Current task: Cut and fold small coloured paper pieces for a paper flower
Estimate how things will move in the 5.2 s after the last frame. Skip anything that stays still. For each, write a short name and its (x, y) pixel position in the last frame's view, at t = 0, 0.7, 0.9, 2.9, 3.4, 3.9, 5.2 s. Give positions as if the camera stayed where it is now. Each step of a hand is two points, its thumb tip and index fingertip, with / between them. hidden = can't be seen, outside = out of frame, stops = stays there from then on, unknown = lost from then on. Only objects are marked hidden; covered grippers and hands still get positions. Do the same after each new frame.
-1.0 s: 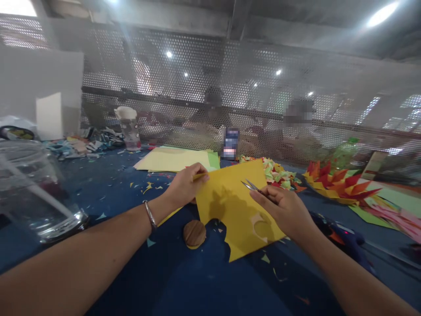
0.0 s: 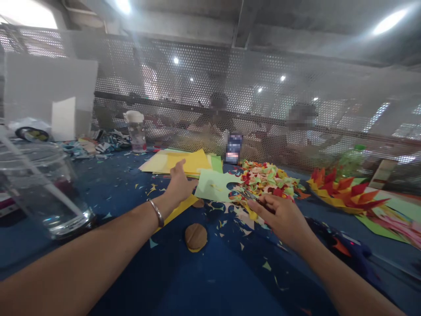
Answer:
light green paper sheet with cut-outs: (214, 185) (213, 186) (210, 175) (199, 161) (190, 154) (201, 168) (212, 160)
small metal scissors: (253, 198) (251, 198) (252, 196) (244, 201) (199, 202) (224, 193) (255, 178)
small brown cardboard disc: (199, 204) (199, 204) (199, 204) (199, 204) (204, 202) (219, 195) (231, 185)
left hand: (198, 182)/(188, 163) (208, 172)/(205, 167) (212, 161)/(209, 161) (211, 160)/(200, 170) (207, 160)/(203, 160) (212, 168)/(214, 170) (235, 184)/(227, 185)
right hand: (249, 202)/(266, 216) (249, 202)/(265, 214) (250, 200)/(265, 213) (240, 202)/(242, 205) (196, 208)/(200, 200) (220, 200)/(222, 194) (248, 182)/(251, 179)

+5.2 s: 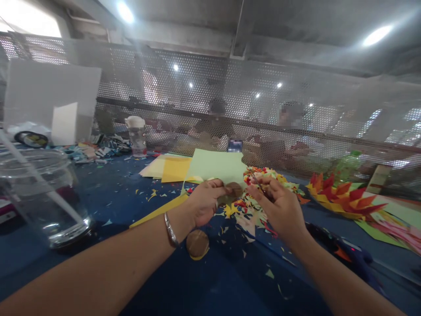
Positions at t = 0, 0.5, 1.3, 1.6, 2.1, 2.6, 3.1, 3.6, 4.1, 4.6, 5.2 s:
light green paper sheet with cut-outs: (217, 168) (225, 178) (238, 187) (237, 186) (238, 190) (226, 174) (220, 169) (230, 175) stops
small metal scissors: (257, 184) (253, 183) (253, 185) (252, 185) (254, 189) (251, 185) (244, 186) stops
small brown cardboard disc: (234, 190) (239, 196) (238, 199) (238, 200) (238, 201) (228, 182) (231, 182) (234, 184) stops
left hand: (237, 190)/(230, 191) (245, 195)/(249, 192) (237, 188)/(242, 192) (240, 188)/(245, 195) (244, 198)/(244, 199) (232, 180)/(232, 181) (236, 182)/(232, 184) (239, 183)/(237, 183) stops
right hand: (250, 188)/(252, 184) (244, 194)/(244, 192) (242, 197)/(243, 195) (242, 198)/(242, 194) (243, 197)/(243, 196) (252, 185)/(248, 196) (246, 186)/(246, 203) (247, 186)/(249, 204) (248, 185)/(250, 204) stops

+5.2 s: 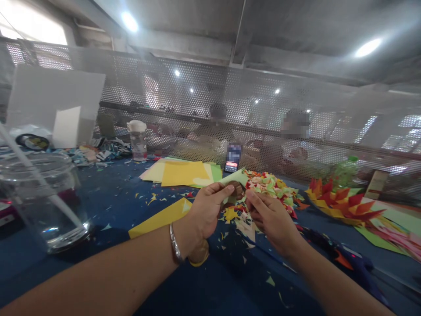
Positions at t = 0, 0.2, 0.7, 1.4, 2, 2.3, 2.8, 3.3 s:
light green paper sheet with cut-outs: (232, 180) (230, 180) (231, 180) (227, 171) (228, 169) (229, 169) (232, 171) hidden
small metal scissors: (247, 190) (246, 190) (246, 189) (246, 193) (245, 194) (245, 195) (245, 198) (244, 202)
small brown cardboard disc: (235, 189) (234, 189) (235, 189) (234, 191) (233, 193) (233, 195) (234, 199) hidden
left hand: (238, 187)/(239, 185) (238, 187)/(240, 187) (240, 188)/(240, 186) (239, 189)/(230, 183) (239, 191)/(231, 184) (239, 193)/(228, 186) (241, 199)/(236, 187) unknown
right hand: (248, 191)/(253, 210) (247, 191)/(253, 210) (248, 191)/(254, 210) (247, 194)/(256, 212) (246, 193)/(257, 213) (246, 196)/(258, 214) (246, 199)/(259, 216) (245, 202)/(263, 217)

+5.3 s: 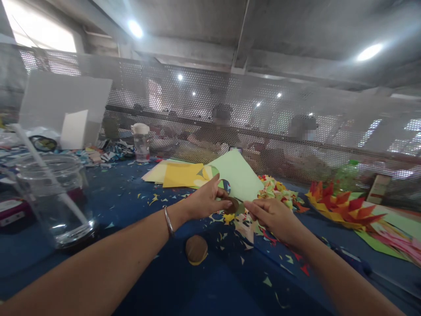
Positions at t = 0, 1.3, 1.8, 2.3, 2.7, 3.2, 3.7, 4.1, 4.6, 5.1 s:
light green paper sheet with cut-outs: hidden hidden (239, 178) (243, 184) (243, 203) (245, 218) stops
small metal scissors: (242, 203) (241, 206) (239, 209) (238, 209) (234, 204) (250, 195) (252, 196) (253, 192) (248, 192) (248, 193)
small brown cardboard disc: hidden hidden (231, 214) (230, 217) (231, 215) (237, 206) (237, 204) (232, 192) (236, 197) (238, 197)
right hand: (245, 204)/(257, 222) (244, 207)/(258, 223) (242, 211)/(259, 225) (242, 211)/(261, 224) (237, 210)/(244, 220) (242, 204)/(243, 207) (243, 201)/(244, 205) (252, 191)/(248, 204) (248, 195)/(251, 212) (249, 194)/(254, 213)

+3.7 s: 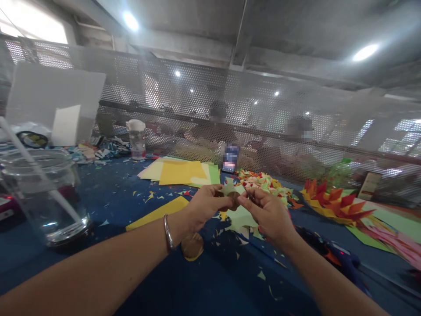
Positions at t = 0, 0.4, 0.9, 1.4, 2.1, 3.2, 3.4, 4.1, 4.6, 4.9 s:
small brown cardboard disc: (233, 201) (228, 189) (232, 194) (234, 194) (232, 192) (230, 192) (230, 193) (229, 194) stops
left hand: (239, 203)/(237, 200) (234, 189)/(231, 190) (239, 193)/(237, 195) (240, 194)/(239, 196) (236, 194)/(236, 194) (236, 195)/(232, 193) (235, 194)/(233, 194) (236, 194)/(234, 195) stops
right hand: (239, 198)/(240, 202) (248, 188)/(244, 201) (243, 192)/(247, 209) (244, 191)/(250, 209) (244, 194)/(252, 211) stops

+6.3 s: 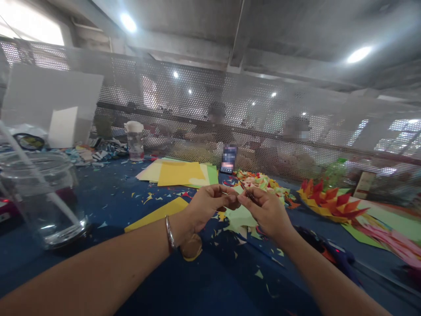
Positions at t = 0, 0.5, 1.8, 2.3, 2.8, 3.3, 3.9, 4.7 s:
small brown cardboard disc: (232, 201) (231, 197) (231, 195) (231, 195) (230, 198) (230, 201) (222, 223) (207, 222)
left hand: (238, 197)/(236, 195) (237, 193)/(235, 194) (235, 191)/(234, 194) (235, 191)/(234, 195) (237, 196)/(236, 198) (236, 197)/(234, 198) (225, 229)/(226, 221) (209, 215)/(210, 213)
right hand: (238, 196)/(239, 202) (239, 196)/(238, 198) (242, 194)/(246, 210) (243, 193)/(248, 211) (245, 190)/(250, 209) (245, 190)/(248, 206) (240, 196)/(251, 210) (240, 197)/(256, 210)

